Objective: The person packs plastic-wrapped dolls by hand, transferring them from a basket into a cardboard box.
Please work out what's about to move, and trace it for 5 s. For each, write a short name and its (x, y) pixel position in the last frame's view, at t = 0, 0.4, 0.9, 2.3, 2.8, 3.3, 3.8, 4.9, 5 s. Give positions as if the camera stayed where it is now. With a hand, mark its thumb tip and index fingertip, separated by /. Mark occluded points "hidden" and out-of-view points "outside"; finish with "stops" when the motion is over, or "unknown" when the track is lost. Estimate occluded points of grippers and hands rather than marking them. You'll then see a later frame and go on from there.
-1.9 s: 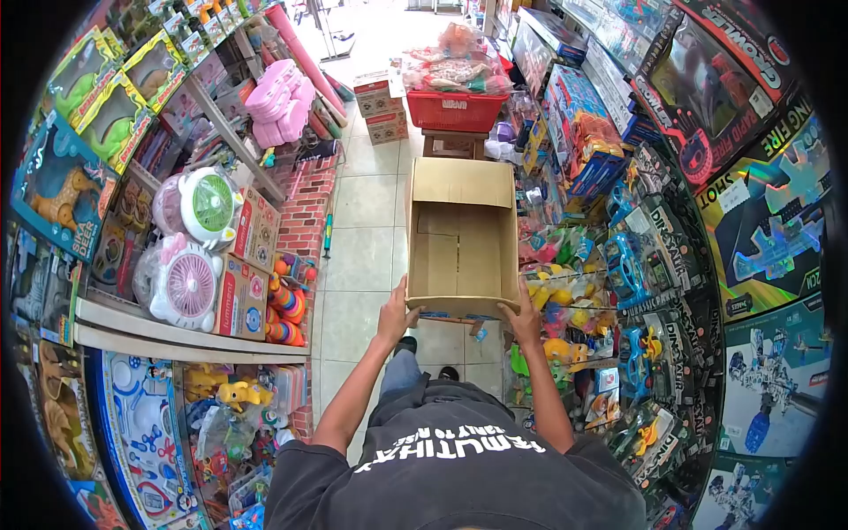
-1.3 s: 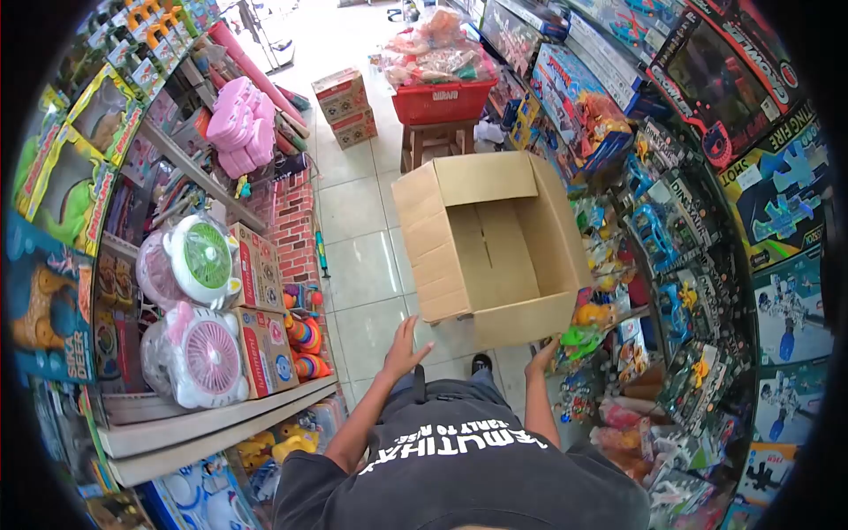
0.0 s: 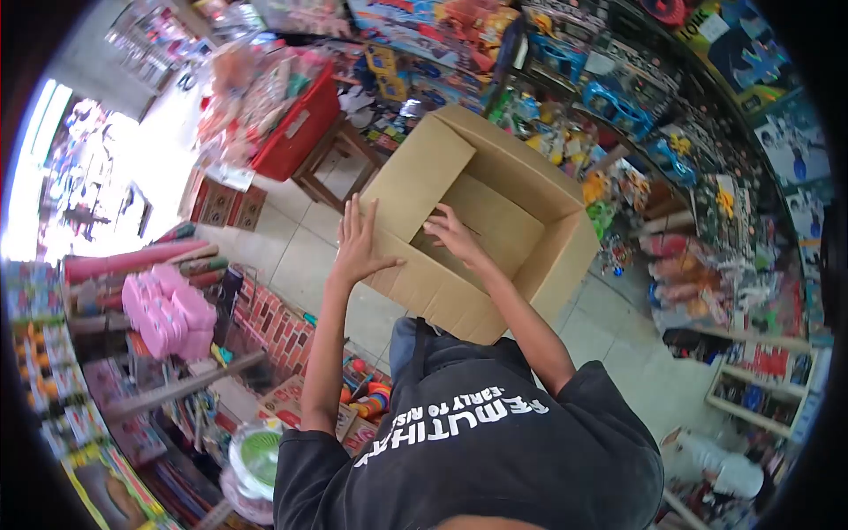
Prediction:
open brown cardboard box: (477, 225) (482, 223) (459, 219) (468, 214) (461, 218) stops
left hand: (403, 266)/(377, 202) (401, 247)/(363, 197) (346, 199)/(333, 188) (352, 233)/(338, 217) (352, 317)/(352, 317) (301, 298)/(304, 300) (225, 235)/(228, 229) (206, 121)/(211, 101) (202, 121)/(209, 102)
right hand: (429, 223)/(434, 207) (422, 205)/(427, 185) (368, 247)/(369, 211) (384, 251)/(379, 233) (404, 333)/(412, 329) (360, 313)/(372, 310) (255, 218)/(258, 219) (220, 84)/(230, 71) (210, 97)/(220, 83)

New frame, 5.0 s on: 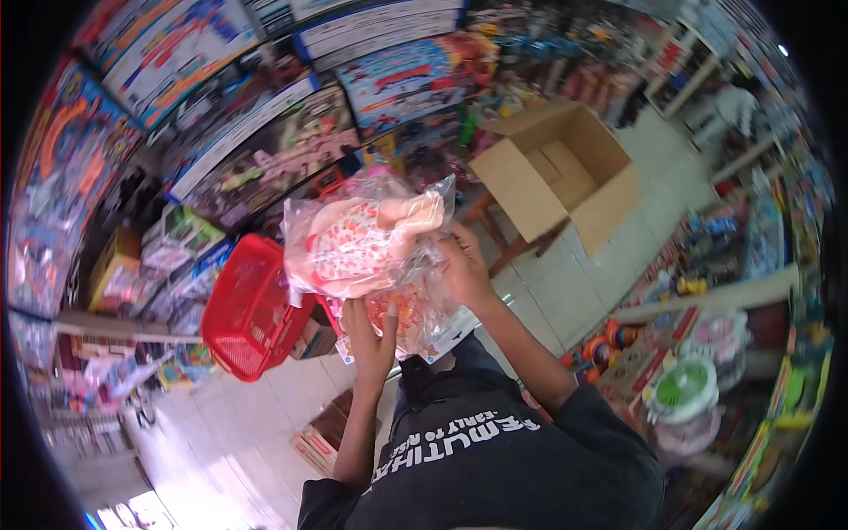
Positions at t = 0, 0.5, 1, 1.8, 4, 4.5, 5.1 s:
wrapped long-haired doll in red floral dress: (358, 246) (400, 290) (359, 341) (346, 336) hidden hidden (510, 379)
wrapped doll in orange skirt: (398, 307) (398, 307) (398, 307) (392, 282) hidden hidden hidden
wrapped pacifier doll in red floral dress: hidden hidden hidden hidden (420, 270) (448, 249) (492, 337)
left hand: (395, 310)/(371, 288) (330, 325)/(354, 280) (307, 354)/(322, 320) (296, 351)/(303, 327) unknown
right hand: (438, 238)/(424, 218) (477, 335)/(455, 305) (469, 367)/(445, 348) (384, 273)/(398, 244) (427, 267)/(390, 266) (447, 259)/(415, 250) (461, 337)/(439, 351)

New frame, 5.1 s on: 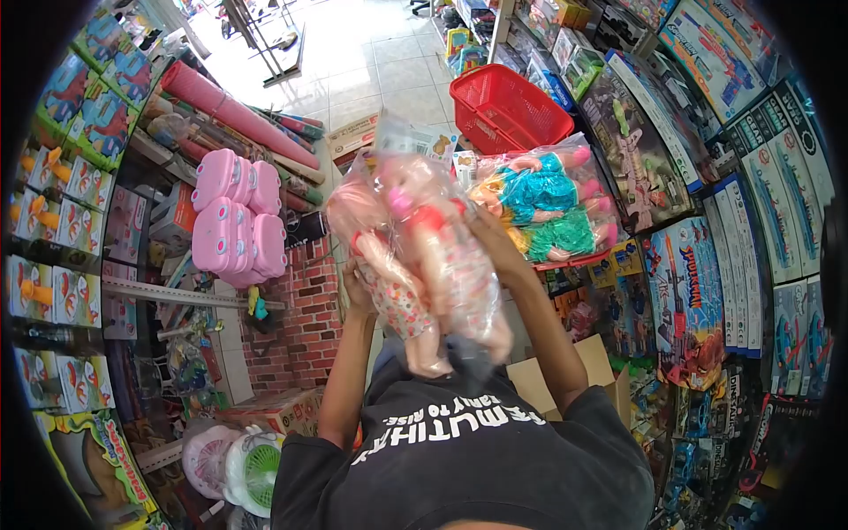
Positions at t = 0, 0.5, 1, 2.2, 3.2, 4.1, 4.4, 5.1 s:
wrapped long-haired doll in red floral dress: (388, 281) (363, 307) (333, 361) (435, 503) (463, 519) (499, 503) (511, 501) (510, 498)
wrapped doll in orange skirt: hidden hidden hidden hidden outside (546, 514) (558, 517) (561, 467)
wrapped pacifier doll in red floral dress: (448, 258) (406, 297) (355, 391) outside (561, 500) (531, 463) (541, 481) (565, 526)
left hand: (346, 263)/(371, 242) (317, 296)/(339, 272) (287, 367)/(307, 340) outside/(425, 517) outside/(453, 528) outside/(499, 512) (503, 529)/(512, 508) (501, 528)/(511, 512)
right hand: (466, 215)/(455, 201) (404, 263)/(405, 240) (346, 405)/(365, 332) outside (568, 473)/(570, 458) (520, 465)/(528, 436) (568, 505)/(553, 488) (555, 461)/(570, 443)

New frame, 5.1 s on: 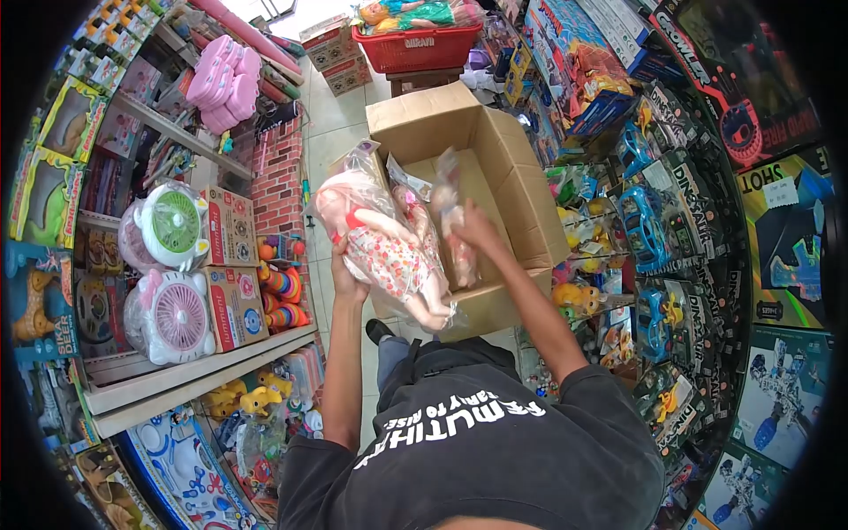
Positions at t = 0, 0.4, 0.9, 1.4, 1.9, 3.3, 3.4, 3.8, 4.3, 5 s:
wrapped long-haired doll in red floral dress: (384, 252) (404, 241) (484, 202) (463, 235) (462, 233) (459, 213) stops
wrapped doll in orange skirt: (454, 225) (451, 239) (448, 256) stops
wrapped pacifier doll in red floral dress: (419, 225) (419, 225) (419, 225) (423, 243) stops
left hand: (342, 239)/(361, 226) (366, 225)/(380, 215) (431, 204)/(435, 203) (447, 254)/(446, 237) (441, 241)/(445, 227) (281, 236)/(285, 241) (275, 211)/(279, 215) (277, 173)/(280, 178) (306, 52)/(310, 55) (359, 11)/outside
right hand: (452, 226)/(469, 205) (440, 223)/(446, 208) (490, 198)/(502, 179) (455, 237)/(463, 215) (456, 233)/(473, 213) (307, 205)/(314, 210) (302, 188)/(310, 192) (322, 153)/(324, 159) (350, 27)/(353, 29) outside

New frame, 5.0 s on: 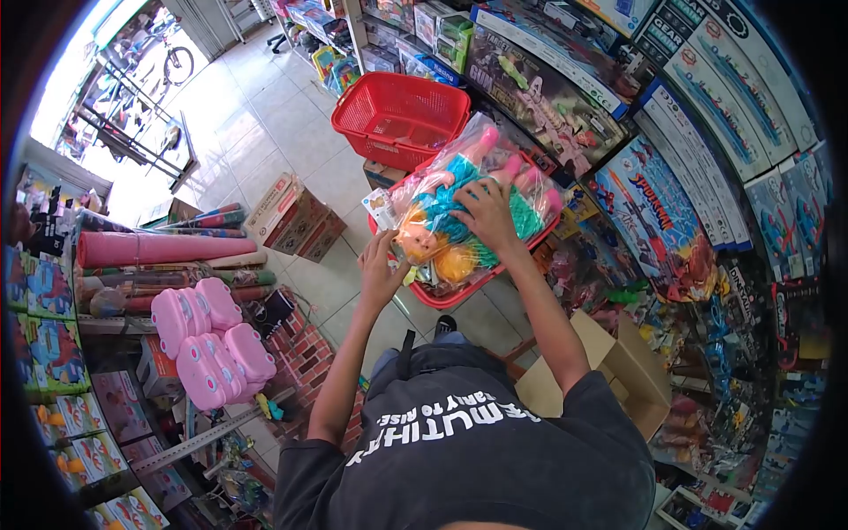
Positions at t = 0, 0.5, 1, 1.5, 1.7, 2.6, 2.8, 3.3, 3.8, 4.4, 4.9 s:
wrapped blonde doll in teal dress: (448, 195) (438, 177) (371, 231) (389, 242) (399, 247) (397, 247) (406, 271) (403, 273) hidden hidden hidden
wrapped blonde doll in green dress: (510, 223) (510, 223) (510, 223) (501, 217) (501, 222) (466, 233) (415, 229) (406, 231) (401, 240) (393, 246) (402, 245)
wrapped pacifier doll in blue floral dress: hidden hidden (470, 171) (470, 171) (470, 171) (470, 171) (470, 171) (470, 171) (468, 165) (474, 180) (451, 206)
left hand: (411, 261)/(394, 233) (411, 277)/(401, 251) (344, 234)/(354, 220) (349, 224)/(368, 215) (362, 223)/(383, 216) (367, 215)/(383, 210) (370, 212)/(386, 206) (354, 220)/(383, 210) (341, 219)/(369, 205) (329, 225)/(359, 205) (344, 217)/(373, 201)
right hand: (456, 214)/(458, 199) (446, 181)/(452, 177) (388, 227)/(395, 222) (483, 236)/(495, 218) (485, 233)/(493, 225) (506, 213)/(507, 218) (440, 212)/(450, 215) (414, 216)/(434, 197) (441, 171)/(450, 148) (467, 173)/(484, 153) (438, 229)/(438, 197)

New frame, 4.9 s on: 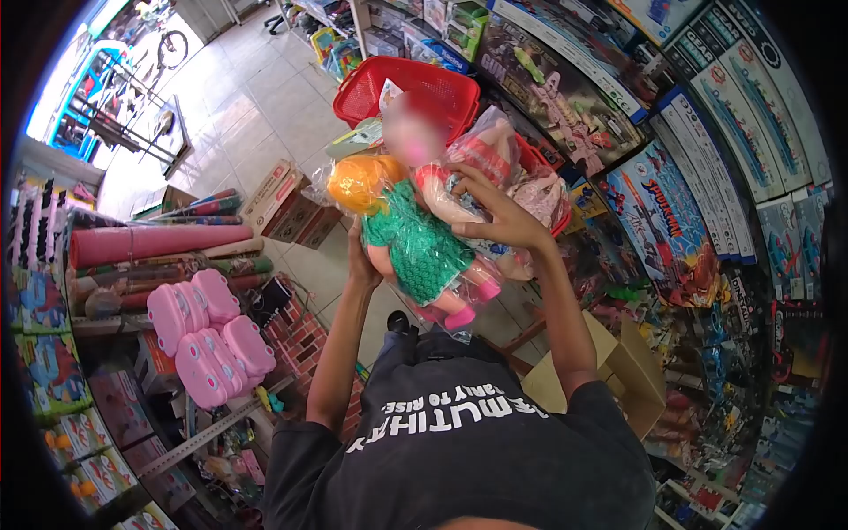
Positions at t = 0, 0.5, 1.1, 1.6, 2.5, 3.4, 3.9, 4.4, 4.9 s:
wrapped blonde doll in teal dress: hidden hidden hidden hidden hidden (537, 525) (607, 487) (623, 476) hidden
wrapped blonde doll in green dress: (413, 245) (389, 265) (306, 425) (325, 479) outside outside (607, 525) (626, 507) (634, 499)
wrapped pacifier doll in blue floral dress: (470, 212) (437, 226) (331, 390) (344, 464) (475, 528) (628, 453) (610, 387) (659, 461) (659, 461)
left hand: (353, 216)/(383, 198) (327, 233)/(362, 207) (296, 384)/(277, 356) (296, 439)/(298, 422) (432, 528)/(421, 515) outside (571, 522)/(576, 508) (595, 508)/(600, 493) (610, 491)/(615, 475)
right hand: (457, 237)/(456, 200) (423, 269)/(422, 222) (341, 406)/(307, 324) (358, 474)/(323, 422) (482, 518)/(476, 506) (632, 461)/(637, 454) (612, 393)/(614, 380) (634, 474)/(628, 457) (629, 484)/(625, 464)

